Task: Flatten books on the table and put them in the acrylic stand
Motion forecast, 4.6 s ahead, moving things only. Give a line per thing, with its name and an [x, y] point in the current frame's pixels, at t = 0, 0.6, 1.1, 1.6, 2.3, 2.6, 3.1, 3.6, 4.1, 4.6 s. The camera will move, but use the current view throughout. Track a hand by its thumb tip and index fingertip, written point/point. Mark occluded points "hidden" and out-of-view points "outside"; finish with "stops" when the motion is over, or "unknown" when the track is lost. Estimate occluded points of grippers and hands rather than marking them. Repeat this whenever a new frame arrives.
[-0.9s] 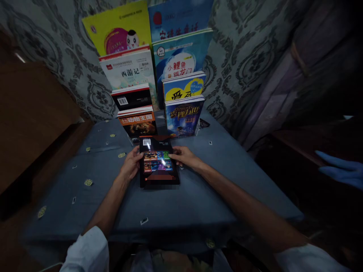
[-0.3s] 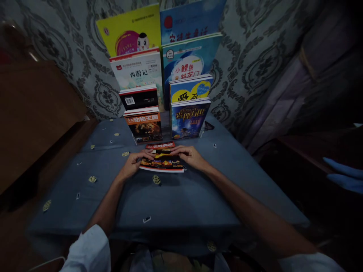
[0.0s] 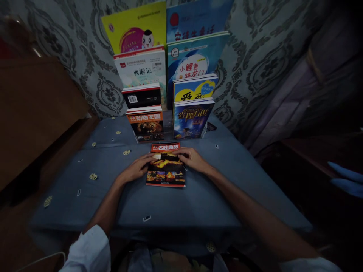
small black and red book with landmark photos: [166, 164] [165, 164] [166, 164] [167, 165] [166, 163] [166, 164] [167, 162] [166, 163] [165, 163] [168, 175]
left hand: [147, 167]/[157, 160] [153, 156]/[154, 148] [158, 152]/[159, 146] [172, 151]/[176, 145] [176, 151]/[180, 148] [175, 154]/[181, 152] [178, 179]/[188, 175] [173, 183]/[182, 180] [149, 156]/[155, 151] [152, 204]/[157, 181]
right hand: [179, 156]/[170, 155] [177, 155]/[171, 151] [177, 155]/[171, 151] [178, 155]/[176, 139] [182, 153]/[177, 138] [182, 153]/[175, 141] [178, 155]/[173, 145] [176, 164]/[170, 159] [173, 170]/[169, 162] [178, 185]/[171, 174]

